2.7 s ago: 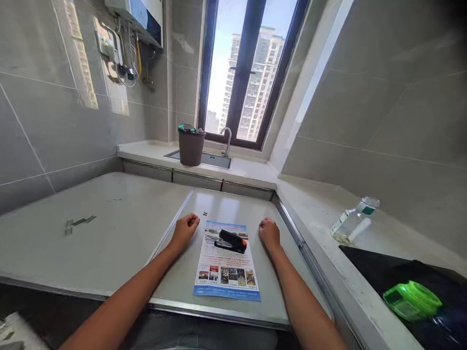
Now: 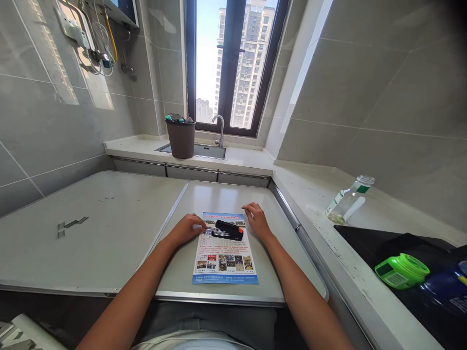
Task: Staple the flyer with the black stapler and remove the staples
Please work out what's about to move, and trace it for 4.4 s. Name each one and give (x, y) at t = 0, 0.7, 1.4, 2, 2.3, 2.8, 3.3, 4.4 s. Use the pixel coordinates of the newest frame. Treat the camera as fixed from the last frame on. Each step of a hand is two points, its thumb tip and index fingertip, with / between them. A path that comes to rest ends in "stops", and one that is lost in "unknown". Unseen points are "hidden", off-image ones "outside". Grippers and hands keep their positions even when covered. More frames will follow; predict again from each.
black stapler with orange button: (228, 230) (224, 231) (235, 218) (247, 216) (246, 216) (242, 214) (241, 216) (254, 211)
left hand: (206, 230)/(207, 230) (212, 234)/(212, 229) (212, 228)/(213, 226) (206, 237)/(213, 228) (206, 238)/(215, 229) stops
right hand: (246, 209)/(240, 209) (220, 237)/(217, 225) (234, 220)/(232, 210) (245, 218)/(242, 210) (243, 216)/(238, 211) (243, 214)/(236, 208) (242, 216)/(235, 211) (258, 216)/(257, 213)

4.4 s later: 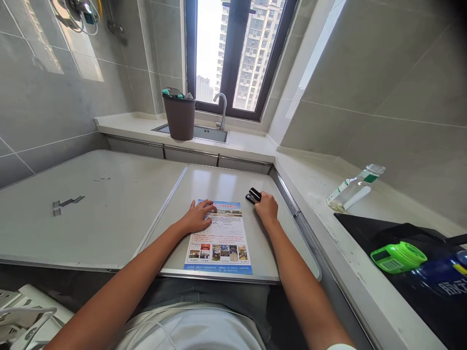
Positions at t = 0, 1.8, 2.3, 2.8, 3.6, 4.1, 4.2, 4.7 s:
black stapler with orange button: (255, 196) (239, 218) (239, 218) (239, 218) (214, 208) (189, 207) (189, 208) (219, 217)
blue and white printed flyer: (219, 235) hidden hidden (263, 242) (217, 222) (193, 217) (194, 218) (224, 229)
left hand: (209, 220)/(216, 214) (175, 224)/(178, 216) (177, 226)/(179, 217) (174, 227)/(177, 216) (176, 221)/(178, 214) (163, 213)/(166, 208) (163, 212)/(166, 208) (191, 190)/(194, 192)

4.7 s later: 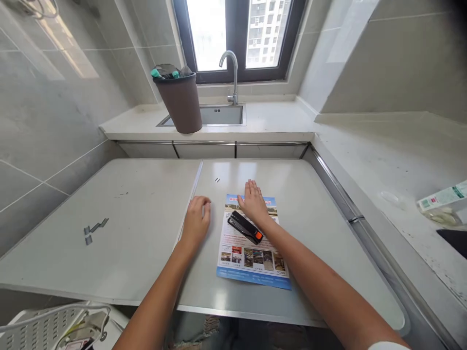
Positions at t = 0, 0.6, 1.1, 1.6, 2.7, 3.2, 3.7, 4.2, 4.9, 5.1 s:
black stapler with orange button: (245, 227) (251, 230) (252, 215) (263, 201) (256, 207) (255, 208) (258, 207) (259, 202) (267, 205) (261, 212)
left hand: (208, 204)/(212, 206) (237, 200)/(237, 202) (238, 200)/(238, 197) (240, 200)/(243, 196) (245, 215)/(240, 210) (245, 216)/(241, 210) (246, 205)/(244, 196) (241, 197)/(244, 194) (231, 186)/(231, 186) (230, 184)/(230, 187)
right hand: (239, 196)/(246, 183) (255, 203)/(255, 208) (257, 219)/(252, 208) (268, 204)/(264, 195) (276, 197)/(277, 210) (274, 199)/(275, 211) (263, 209)/(259, 203) (261, 213)/(251, 211) (265, 208)/(264, 201) (260, 217)/(260, 207)

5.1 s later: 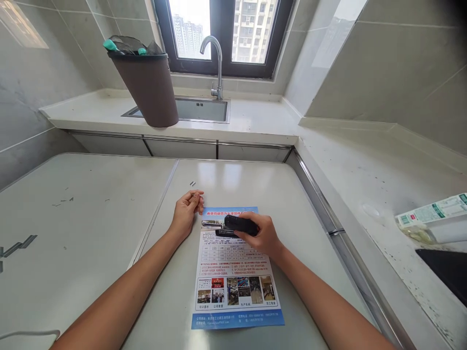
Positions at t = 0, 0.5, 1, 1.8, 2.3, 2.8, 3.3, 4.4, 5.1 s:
black stapler with orange button: (238, 227) (234, 237) (235, 239) (235, 239) (235, 239) (234, 240) (239, 225) (241, 219) (241, 219)
left hand: (202, 193)/(204, 195) (210, 203)/(220, 200) (223, 215)/(218, 208) (201, 201)/(201, 188) (196, 200)/(203, 197) (196, 202)/(203, 203) (206, 206)/(214, 204) (224, 222)/(227, 222) (225, 222)/(226, 222)
right hand: (236, 232)/(237, 221) (243, 227)/(232, 227) (241, 219)/(223, 217) (257, 208)/(258, 196) (259, 215)/(251, 210) (235, 247)/(228, 234) (239, 229)/(236, 220) (243, 222)/(239, 215) (242, 222)/(239, 215)

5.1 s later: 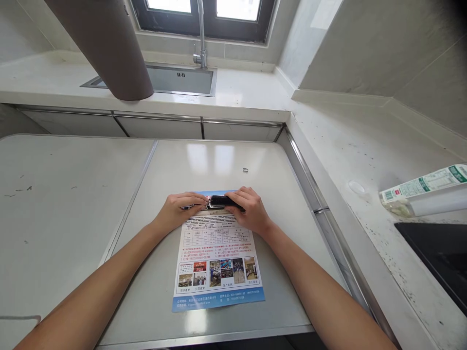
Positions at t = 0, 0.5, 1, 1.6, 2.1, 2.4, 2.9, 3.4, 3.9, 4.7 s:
black stapler with orange button: (224, 202) (224, 203) (228, 199) (216, 218) (247, 184) (253, 184) (243, 186) stops
blue and white printed flyer: (217, 249) (217, 249) (217, 249) (217, 249) (216, 249) (216, 242) (211, 247) (211, 247) (207, 249) (207, 250)
left hand: (206, 206)/(209, 206) (206, 205)/(208, 206) (200, 205)/(203, 205) (210, 220)/(210, 210) (209, 208)/(213, 195) (206, 206)/(212, 198) (207, 210)/(214, 204) stops
right hand: (226, 205)/(223, 198) (226, 205)/(223, 198) (230, 202)/(227, 196) (216, 222)/(212, 212) (254, 186)/(247, 177) (259, 185)/(252, 175) (248, 189)/(238, 179) (249, 189)/(236, 181) (249, 189)/(237, 181) (251, 192)/(233, 184)

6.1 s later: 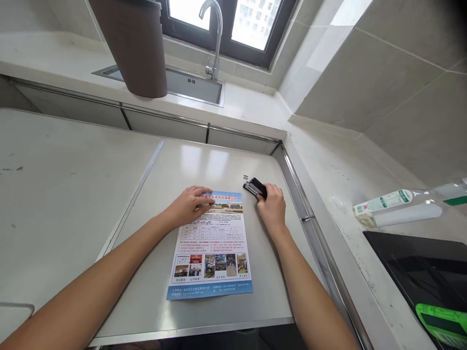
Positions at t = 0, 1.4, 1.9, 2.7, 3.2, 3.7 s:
black stapler with orange button: (255, 190) (237, 213) (237, 213) (173, 202) (167, 203) (167, 203)
blue and white printed flyer: (212, 243) (248, 236) (244, 220) (178, 221) (172, 221) (172, 221)
left hand: (209, 206)/(215, 204) (184, 175)/(169, 189) (144, 163)/(144, 185) (118, 157)/(122, 181) stops
right hand: (263, 196)/(260, 186) (250, 192)/(252, 190) (237, 181)/(240, 173) (181, 180)/(188, 167) (236, 174)/(244, 185) (255, 180)/(264, 192)

